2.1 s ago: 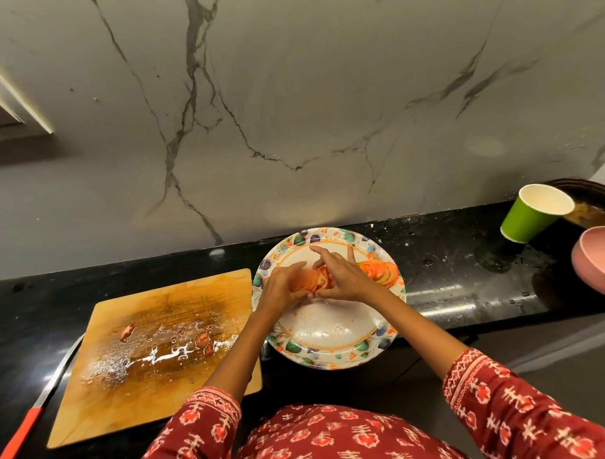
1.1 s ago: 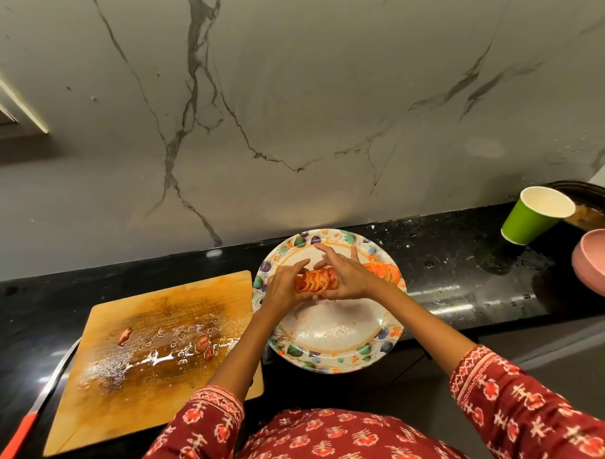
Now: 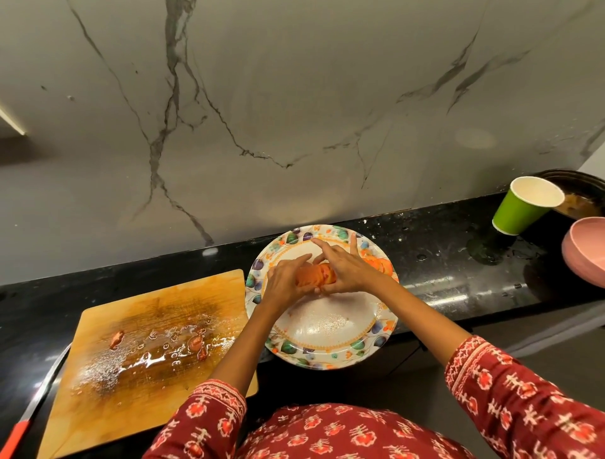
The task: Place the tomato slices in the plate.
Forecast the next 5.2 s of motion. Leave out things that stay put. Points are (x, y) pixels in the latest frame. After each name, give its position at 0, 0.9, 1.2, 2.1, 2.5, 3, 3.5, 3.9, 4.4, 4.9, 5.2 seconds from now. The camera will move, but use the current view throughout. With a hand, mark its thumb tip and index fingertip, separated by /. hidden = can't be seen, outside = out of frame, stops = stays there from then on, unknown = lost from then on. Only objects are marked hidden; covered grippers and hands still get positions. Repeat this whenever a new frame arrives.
left hand: (321, 288)/(309, 253) (325, 287)/(312, 249) (323, 285)/(312, 251) (331, 286)/(320, 247) (335, 286)/(334, 247) (330, 282)/(322, 246) (329, 281)/(321, 246) (331, 283)/(322, 248) (332, 283)/(326, 246) (338, 279)/(332, 245) (339, 280)/(330, 246)
right hand: (314, 287)/(312, 235) (326, 279)/(325, 229) (329, 278)/(328, 231) (324, 290)/(326, 232) (338, 280)/(343, 230) (326, 283)/(332, 232) (329, 288)/(332, 234) (325, 286)/(328, 235) (337, 283)/(342, 227) (338, 281)/(340, 232) (336, 277)/(341, 229)

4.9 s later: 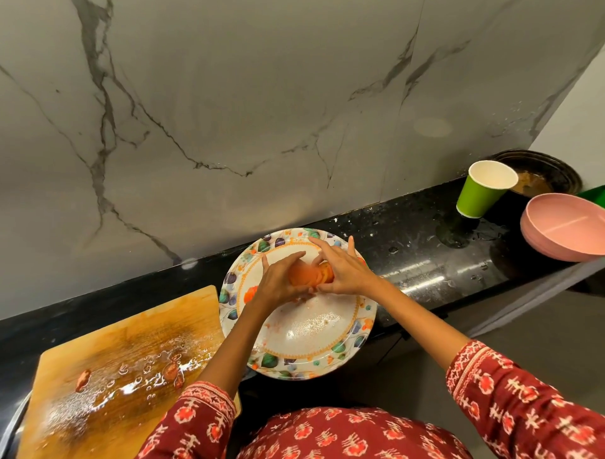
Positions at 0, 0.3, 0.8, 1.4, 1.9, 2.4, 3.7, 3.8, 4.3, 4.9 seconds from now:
left hand: (313, 283)/(304, 249) (314, 285)/(302, 251) (320, 289)/(308, 253) (325, 277)/(318, 248) (322, 273)/(312, 244) (317, 275)/(304, 246) (322, 278)/(320, 256) (328, 281)/(322, 254) (337, 275)/(332, 249) (341, 273)/(338, 252)
right hand: (313, 285)/(311, 235) (310, 282)/(311, 232) (314, 283)/(316, 231) (324, 280)/(326, 230) (321, 279)/(326, 224) (314, 278)/(311, 228) (327, 281)/(326, 231) (330, 282)/(330, 229) (333, 279)/(337, 227) (340, 277)/(346, 230)

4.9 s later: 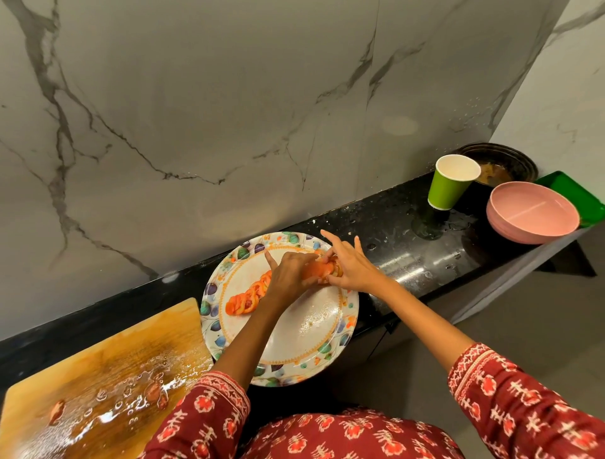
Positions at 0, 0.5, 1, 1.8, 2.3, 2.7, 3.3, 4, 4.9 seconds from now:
left hand: (322, 273)/(318, 253) (334, 278)/(325, 243) (332, 277)/(327, 248) (342, 276)/(334, 254) (345, 278)/(333, 247) (254, 265)/(251, 257) (254, 311)/(234, 291) (249, 303)/(237, 287) (267, 300)/(242, 273)
right hand: (321, 278)/(324, 230) (333, 279)/(338, 227) (332, 281)/(333, 228) (343, 275)/(341, 225) (347, 271)/(347, 226) (339, 250)/(348, 221) (347, 258)/(354, 228) (303, 284)/(295, 238) (293, 285)/(284, 236)

